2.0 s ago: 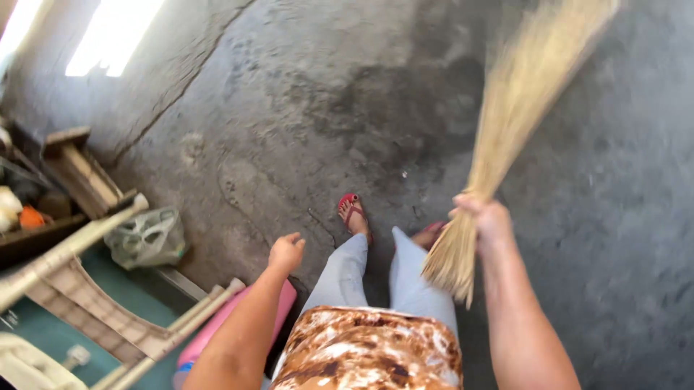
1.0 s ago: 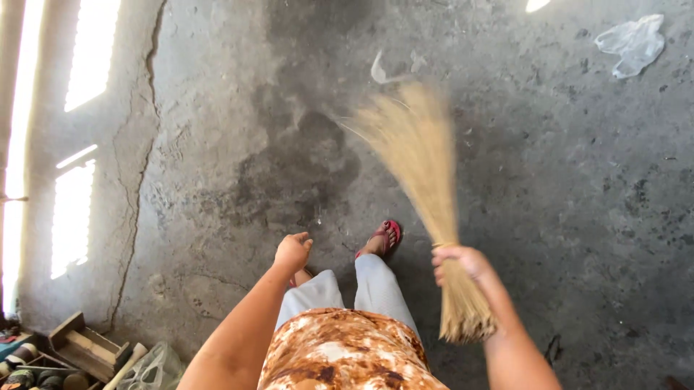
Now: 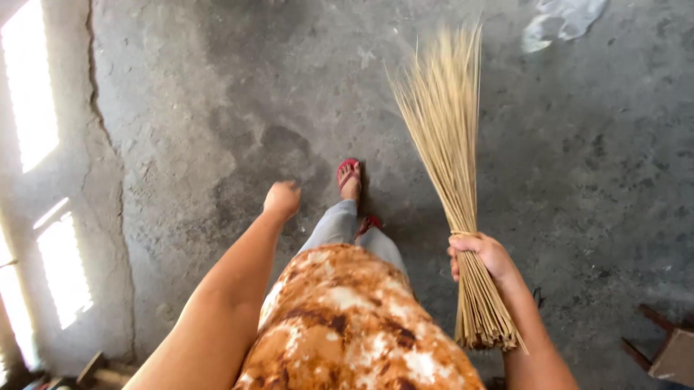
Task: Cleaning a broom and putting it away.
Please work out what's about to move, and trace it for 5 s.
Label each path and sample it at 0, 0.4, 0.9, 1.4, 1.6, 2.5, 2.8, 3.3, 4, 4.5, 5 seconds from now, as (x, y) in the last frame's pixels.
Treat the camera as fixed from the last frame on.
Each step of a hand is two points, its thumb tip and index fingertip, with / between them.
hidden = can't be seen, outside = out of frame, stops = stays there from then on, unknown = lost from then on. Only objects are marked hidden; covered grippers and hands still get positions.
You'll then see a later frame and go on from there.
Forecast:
straw stick broom: (455, 179) (343, 132) outside outside (122, 2) outside outside outside outside outside hidden
left hand: (300, 189)/(294, 183) (331, 159)/(327, 157) (352, 107)/(345, 108) (241, 8)/(254, 5) (184, 14)/(181, 16) outside outside outside outside unknown
right hand: (454, 238)/(453, 240) (376, 209)/(378, 202) (492, 78)/(497, 79) (267, 44)/(266, 31) (191, 29)/(194, 25) outside outside outside outside outside unknown

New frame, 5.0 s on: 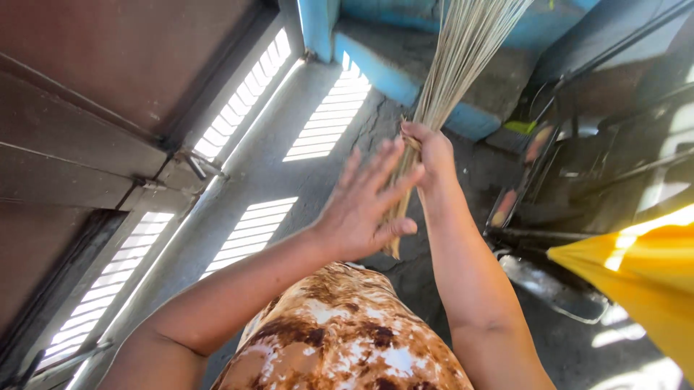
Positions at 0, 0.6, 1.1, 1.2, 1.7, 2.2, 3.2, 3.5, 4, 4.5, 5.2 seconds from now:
straw stick broom: (439, 97) (475, 9) outside outside outside outside outside hidden hidden hidden hidden
left hand: (415, 227)/(420, 165) (457, 37)/(444, 14) outside outside outside outside outside unknown
right hand: (410, 123)/(409, 126) (439, 64)/(455, 52) outside outside outside outside outside outside unknown

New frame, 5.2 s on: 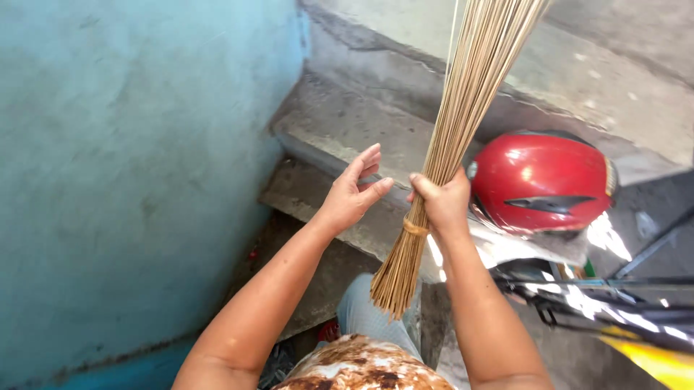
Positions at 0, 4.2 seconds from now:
straw stick broom: (453, 135) outside
left hand: (389, 182)/(375, 145) outside
right hand: (415, 172)/(431, 163) outside

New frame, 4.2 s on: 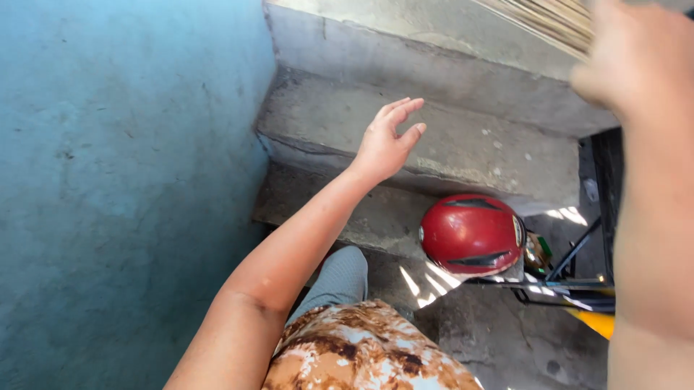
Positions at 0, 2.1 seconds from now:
straw stick broom: (548, 22) (560, 53)
left hand: (422, 128)/(421, 100) (337, 165)/(328, 132)
right hand: (611, 91)/(622, 60) (527, 95)/(539, 68)

